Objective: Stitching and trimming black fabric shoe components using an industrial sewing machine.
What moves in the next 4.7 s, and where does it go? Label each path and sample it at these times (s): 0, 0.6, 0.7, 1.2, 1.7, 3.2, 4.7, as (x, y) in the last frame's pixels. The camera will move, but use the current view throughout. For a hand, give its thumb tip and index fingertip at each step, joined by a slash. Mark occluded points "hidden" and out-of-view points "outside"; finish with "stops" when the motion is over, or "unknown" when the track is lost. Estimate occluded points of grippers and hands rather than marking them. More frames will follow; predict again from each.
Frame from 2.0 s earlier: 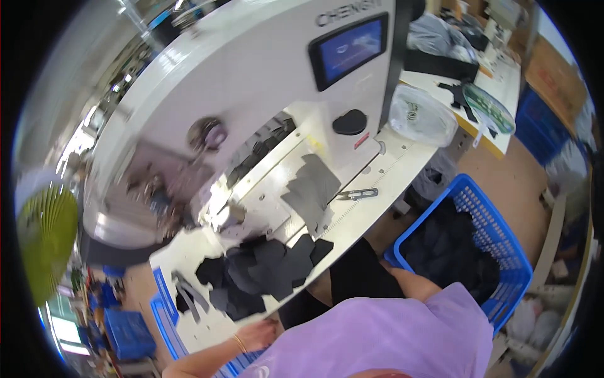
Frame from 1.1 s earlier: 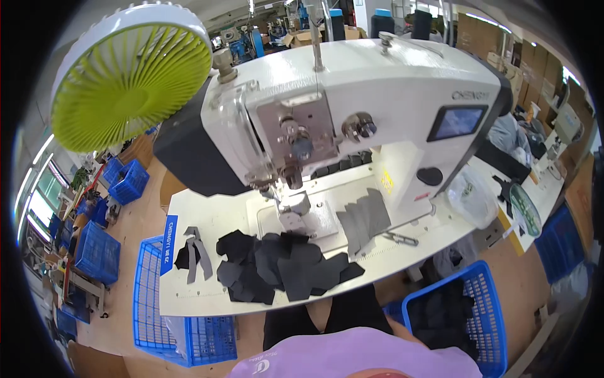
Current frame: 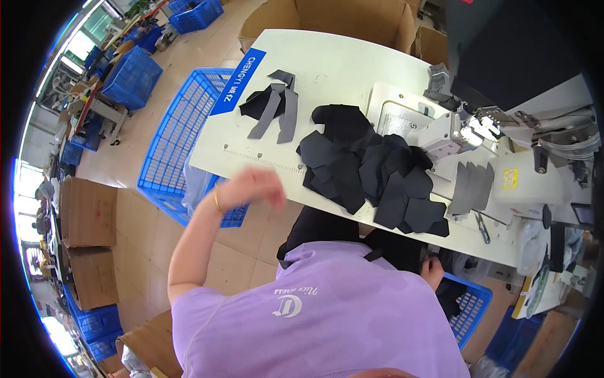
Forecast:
black fabric shoe panel: (425, 215) (425, 215) (425, 215) (427, 215) (436, 215) (381, 170) (397, 159)
gray fabric strip: hidden hidden hidden hidden hidden (465, 182) (414, 197)
left hand: (278, 186)/(276, 192) (299, 88)/(294, 62) (299, 81)/(295, 57) (406, 226)/(423, 213) (418, 228)/(429, 208) (400, 179)/(397, 187) (425, 169)/(427, 168)
right hand: (423, 260)/(424, 262) (436, 225)/(446, 219) (432, 221)/(451, 214) (433, 225)/(446, 211) (431, 224)/(449, 210) (455, 179)/(461, 176) (434, 192)/(434, 192)

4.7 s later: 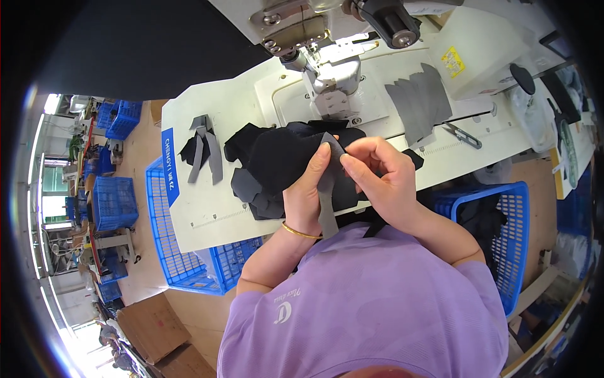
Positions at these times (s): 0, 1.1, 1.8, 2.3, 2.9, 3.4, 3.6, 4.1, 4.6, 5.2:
black fabric shoe panel: (285, 158) (287, 150) (285, 149) (283, 147) (282, 147) (266, 106) (266, 95) (267, 87) stops
gray fabric strip: (328, 180) (326, 182) (327, 184) (324, 182) (323, 183) (303, 145) (302, 131) (301, 118) (300, 121) (297, 122)
left hand: (319, 145)/(328, 137) (321, 147)/(326, 146) (321, 145)/(324, 146) (313, 143)/(327, 146) (315, 144)/(329, 149) (309, 111)/(305, 108) (306, 98)/(304, 93) (306, 80)/(310, 78) (305, 83)/(307, 79) (305, 85)/(303, 74)
right hand: (346, 161)/(349, 158) (348, 166)/(351, 165) (347, 168)/(350, 168) (342, 175)/(345, 167) (346, 171)/(346, 168) (327, 131)/(326, 137) (325, 118)/(321, 122) (328, 100)/(324, 107) stops

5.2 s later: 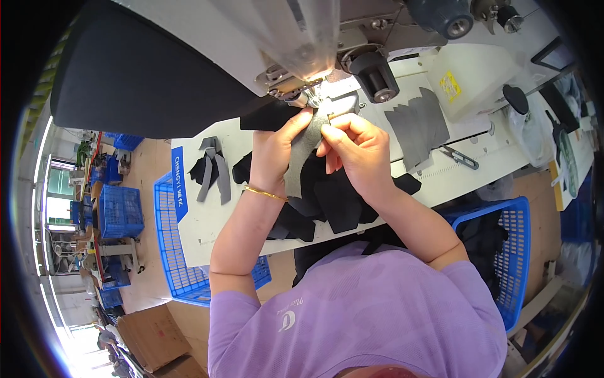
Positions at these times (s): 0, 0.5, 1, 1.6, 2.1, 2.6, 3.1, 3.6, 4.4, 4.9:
black fabric shoe panel: (270, 115) (277, 116) (270, 115) (267, 108) (268, 108) (269, 105) (269, 104) (270, 105) (316, 228) (321, 243)
gray fabric strip: (301, 151) (319, 145) (290, 151) (284, 145) (284, 139) (286, 138) (287, 136) (285, 137) (293, 176) (299, 206)
metal thread snips: (460, 158) (460, 158) (460, 158) (460, 158) (460, 158) (460, 158) (460, 158) (458, 156) (425, 177) (348, 192)
left hand: (309, 116)/(307, 105) (313, 124)/(309, 108) (310, 124)/(309, 111) (303, 114)/(304, 103) (302, 108)/(303, 101) (300, 102)/(302, 102) (298, 101)/(301, 103) (298, 103)/(305, 103) (301, 193)/(309, 192) (320, 211)/(330, 213)
right hand: (327, 130)/(323, 138) (326, 136)/(321, 136) (326, 133)/(320, 139) (323, 130)/(314, 131) (330, 139)/(321, 139) (331, 144)/(322, 144) (352, 143)/(343, 142) (467, 152)/(469, 141) (428, 179)/(421, 168) (349, 201)/(347, 194)

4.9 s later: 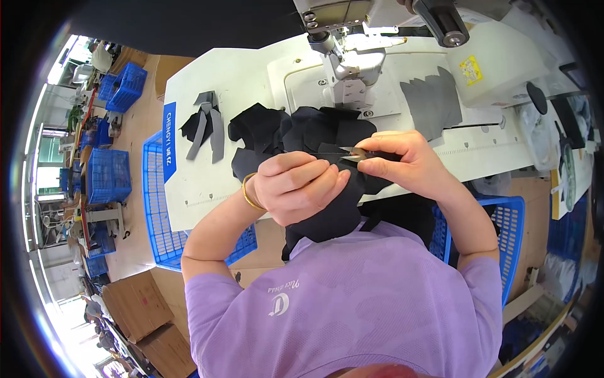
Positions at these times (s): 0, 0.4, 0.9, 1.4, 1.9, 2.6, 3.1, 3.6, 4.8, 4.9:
black fabric shoe panel: (329, 208) (287, 115) (205, 117) (195, 131) stops
gray fabric strip: (327, 152) (312, 153) (233, 134) (216, 127) stops
metal thread snips: (361, 155) (383, 137) (431, 143) (477, 145) (381, 154) (374, 163) (421, 137) (421, 105) (389, 128) (390, 128)
black fabric shoe panel: (345, 173) (345, 173) (345, 173) (345, 173) (345, 173) (354, 172) (372, 158) (290, 143) (297, 130) (297, 129)
gray fabric strip: hidden hidden hidden hidden hidden hidden hidden (413, 92) (334, 168) (335, 168)
left hand: (328, 174)/(340, 175) (325, 132)/(329, 144) (236, 115)/(235, 118) (250, 137)/(237, 131) (337, 160)/(322, 146) (336, 152)/(343, 142) (292, 129)/(289, 105) (322, 135)/(329, 129) (346, 134)/(343, 130) (345, 134)/(342, 130)
right hand: (362, 165)/(359, 158) (369, 148)/(372, 130) (421, 142)/(425, 129) (470, 141)/(479, 138) (379, 154)/(375, 144) (358, 157)/(362, 153) (397, 137)/(394, 133) (400, 105)/(403, 99) (357, 136)/(363, 140) (357, 135)/(364, 140)

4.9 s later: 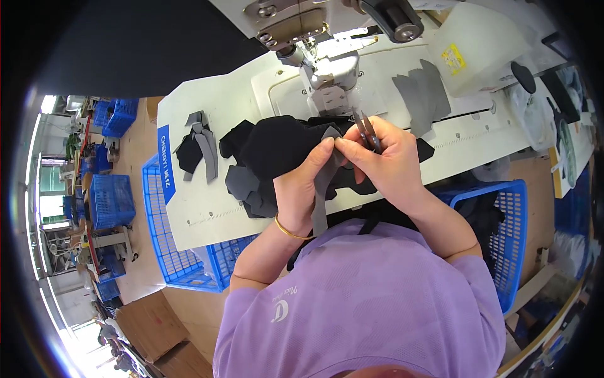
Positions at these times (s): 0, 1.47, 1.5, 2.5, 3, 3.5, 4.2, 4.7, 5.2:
metal thread snips: (368, 133) (362, 157) (362, 157) (348, 111) (351, 90) (349, 88) (359, 84) (352, 86) (351, 86)
black fabric shoe panel: (278, 146) (276, 129) (276, 129) (264, 93) (265, 84) (263, 84) (265, 81) stops
gray fabric strip: (323, 178) (317, 167) (317, 167) (301, 125) (299, 113) stops
left hand: (329, 142)/(326, 139) (317, 130)/(325, 140) (317, 130)/(326, 140) (305, 94)/(311, 104) (304, 75)/(310, 83) (305, 77)/(310, 82) (306, 85)/(313, 94) (309, 88)/(312, 90) (304, 83)/(311, 100)
right hand: (341, 143)/(349, 147) (338, 156)/(339, 155) (338, 156)/(339, 155) (323, 114)/(323, 123) (324, 94)/(321, 101) (324, 93)/(322, 102) (341, 92)/(328, 99) (328, 92)/(325, 105) (326, 92)/(320, 102)

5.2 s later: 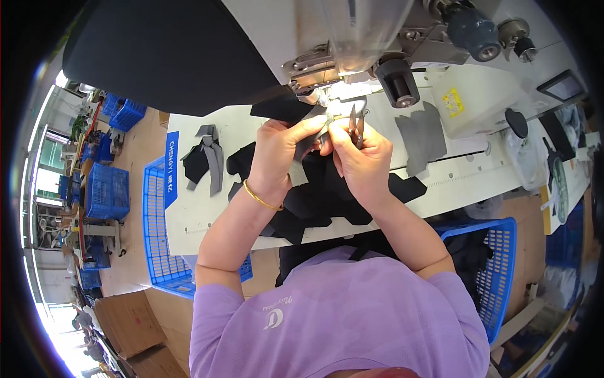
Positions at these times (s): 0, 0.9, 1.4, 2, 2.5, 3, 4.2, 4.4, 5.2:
metal thread snips: (357, 127) (358, 134) (358, 137) (359, 166) (330, 188) (350, 172) (322, 167) (347, 172) (376, 174)
black fabric shoe panel: (280, 107) (275, 100) (276, 100) (234, 131) (299, 241) (274, 181) (254, 164) (192, 161) (192, 174)
gray fabric strip: (305, 146) (301, 132) (302, 132) (279, 116) (297, 194) (297, 171) (296, 186) (222, 161) (213, 169)
left hand: (316, 118)/(319, 134) (309, 106)/(317, 104) (309, 105)/(315, 105) (278, 128)/(276, 126) (296, 205)/(311, 205) (293, 183)/(295, 180) (291, 162)/(291, 159) (217, 143)/(224, 148) (326, 190)/(317, 161)
right hand: (334, 129)/(328, 137) (338, 135)/(329, 138) (339, 139)/(331, 146) (358, 156)/(343, 159) (325, 199)/(333, 185) (350, 166)/(343, 174) (319, 176)/(340, 175) (341, 181)/(355, 173) (370, 179)/(373, 167)

